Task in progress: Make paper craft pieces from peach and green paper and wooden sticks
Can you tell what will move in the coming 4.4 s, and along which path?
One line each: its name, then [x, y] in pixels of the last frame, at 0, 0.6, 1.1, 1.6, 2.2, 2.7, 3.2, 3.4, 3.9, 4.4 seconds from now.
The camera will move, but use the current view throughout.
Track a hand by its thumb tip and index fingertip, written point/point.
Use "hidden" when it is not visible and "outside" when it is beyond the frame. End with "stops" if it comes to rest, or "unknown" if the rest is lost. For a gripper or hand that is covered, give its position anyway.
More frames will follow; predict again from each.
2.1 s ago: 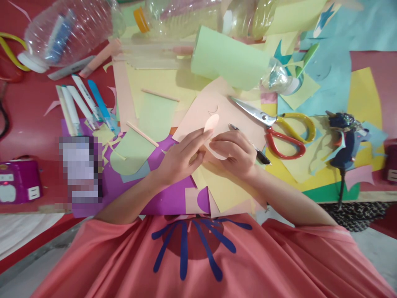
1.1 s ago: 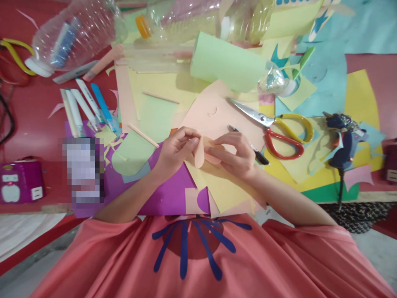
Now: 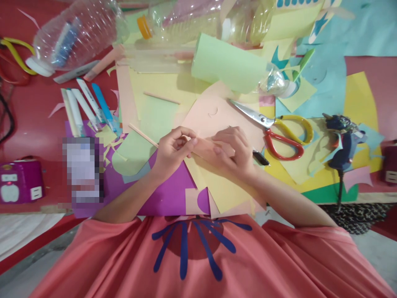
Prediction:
small rounded peach paper cutout: [205, 148] [204, 146] [205, 147] [206, 146] [205, 148] [203, 152] [204, 156] [205, 156] [205, 155] [170, 116]
left hand: [204, 141]/[194, 142] [208, 150]/[202, 145] [210, 152]/[203, 152] [207, 150]/[203, 152] [206, 146]/[199, 148] [203, 139]/[198, 149] [206, 149]/[202, 155] [202, 147]/[198, 153] [203, 143]/[195, 151] [159, 105]/[150, 98]
right hand: [216, 149]/[212, 145] [209, 149]/[206, 151] [210, 149]/[207, 152] [210, 148]/[207, 151] [212, 144]/[209, 147] [206, 145]/[208, 151] [208, 148]/[207, 153] [210, 146]/[210, 151] [210, 143]/[210, 148] [211, 140]/[209, 147]

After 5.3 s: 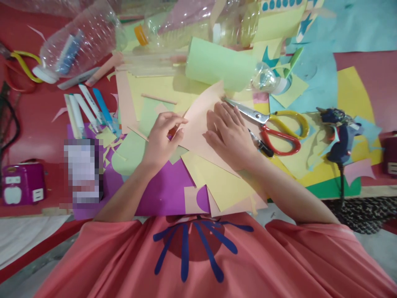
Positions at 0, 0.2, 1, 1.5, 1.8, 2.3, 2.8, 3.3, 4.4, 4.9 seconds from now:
large peach paper sheet: [212, 127] [212, 127] [183, 138] [212, 164] [209, 164] stops
left hand: [182, 130]/[188, 124] [184, 133]/[192, 128] [145, 121]/[147, 107] [182, 132]/[193, 122] [181, 131]/[189, 120] [210, 180]/[216, 162] [201, 168]/[204, 151] [204, 173]/[203, 145] [206, 170]/[201, 147] [204, 170]/[198, 150]
right hand: [208, 134]/[204, 112] [202, 141]/[199, 118] [239, 106]/[227, 100] [214, 134]/[204, 121] [209, 143]/[199, 122] [209, 146]/[198, 139] [209, 158]/[198, 149] [207, 163]/[199, 154] [212, 153]/[204, 148] [209, 147]/[204, 139]

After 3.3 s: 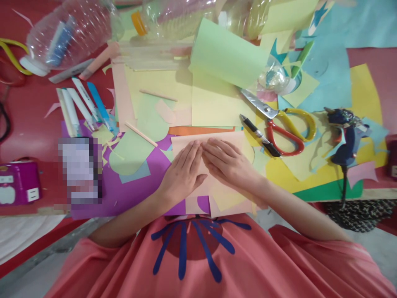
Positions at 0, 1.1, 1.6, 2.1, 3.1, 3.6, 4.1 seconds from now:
large peach paper sheet: [210, 164] [209, 164] [210, 164] [210, 163] [213, 164] [227, 165] [176, 48]
left hand: [205, 173]/[204, 145] [206, 171]/[202, 147] [205, 170]/[199, 150] [191, 168]/[186, 146] [196, 157]/[195, 136] [195, 152]/[200, 128] [155, 113]/[165, 104]
right hand: [208, 164]/[200, 154] [214, 153]/[206, 148] [211, 147]/[205, 138] [242, 142]/[233, 134] [237, 138]/[233, 129] [256, 129]/[258, 117] [283, 137]/[289, 112]

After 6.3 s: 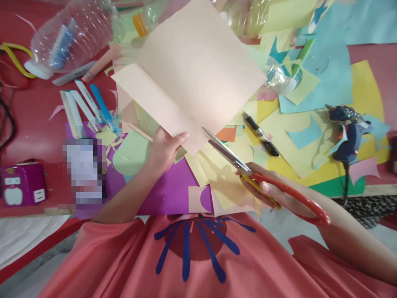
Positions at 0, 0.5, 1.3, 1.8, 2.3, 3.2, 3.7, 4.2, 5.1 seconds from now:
large peach paper sheet: [192, 76] [194, 78] [194, 78] [197, 78] [200, 89] [200, 86] [208, 97] [211, 106] [213, 106]
left hand: [190, 134]/[186, 118] [192, 135]/[189, 128] [190, 132]/[187, 127] [182, 126]/[184, 122] [195, 138]/[191, 133] [196, 139]/[191, 135] [189, 134]/[185, 137] [198, 141]/[194, 139] [187, 134]/[185, 130]

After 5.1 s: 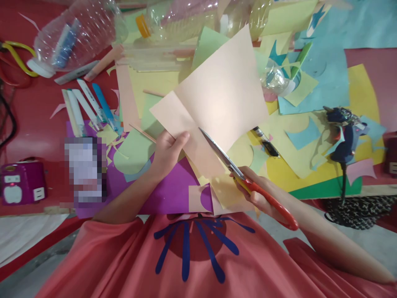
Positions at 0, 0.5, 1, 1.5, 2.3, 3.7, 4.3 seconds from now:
large peach paper sheet: [214, 106] [219, 118] [219, 117] [220, 122] [225, 131] [229, 139] [232, 143]
scissors with red and yellow handles: [238, 173] [236, 174] [235, 174] [236, 175] [233, 173] [229, 171] [231, 169]
left hand: [188, 133]/[186, 130] [198, 142]/[190, 136] [198, 142]/[191, 135] [189, 135]/[186, 120] [199, 144]/[198, 125] [196, 138]/[182, 151] [193, 135]/[178, 151]
right hand: [247, 195]/[232, 183] [243, 191]/[224, 180] [239, 191]/[221, 177] [247, 198]/[226, 182] [242, 194]/[222, 182] [233, 190]/[221, 180] [232, 185]/[222, 177]

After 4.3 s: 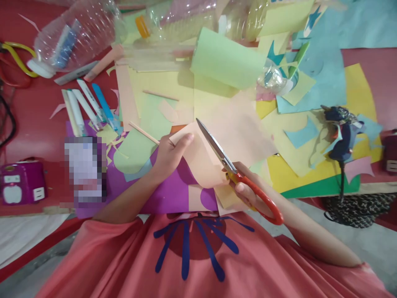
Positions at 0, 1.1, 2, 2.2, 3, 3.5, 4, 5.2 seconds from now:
peach paper strip: [200, 157] [203, 151] [200, 149] [199, 145] [221, 110] [237, 116] [243, 114] [239, 117]
scissors with red and yellow handles: [230, 167] [291, 135] [239, 133] stops
left hand: [193, 134]/[177, 150] [204, 150]/[209, 140] [198, 142]/[202, 129] [199, 141]/[202, 129] [205, 119]/[197, 123] [185, 108]/[192, 113] [204, 134]/[208, 121] [207, 130]/[198, 120]
right hand: [232, 183]/[222, 176] [281, 149]/[287, 144] [266, 144]/[269, 139] [268, 137]/[270, 138] [216, 114]/[220, 117] [211, 123]/[217, 147] [208, 123]/[213, 147] [210, 123]/[211, 146]

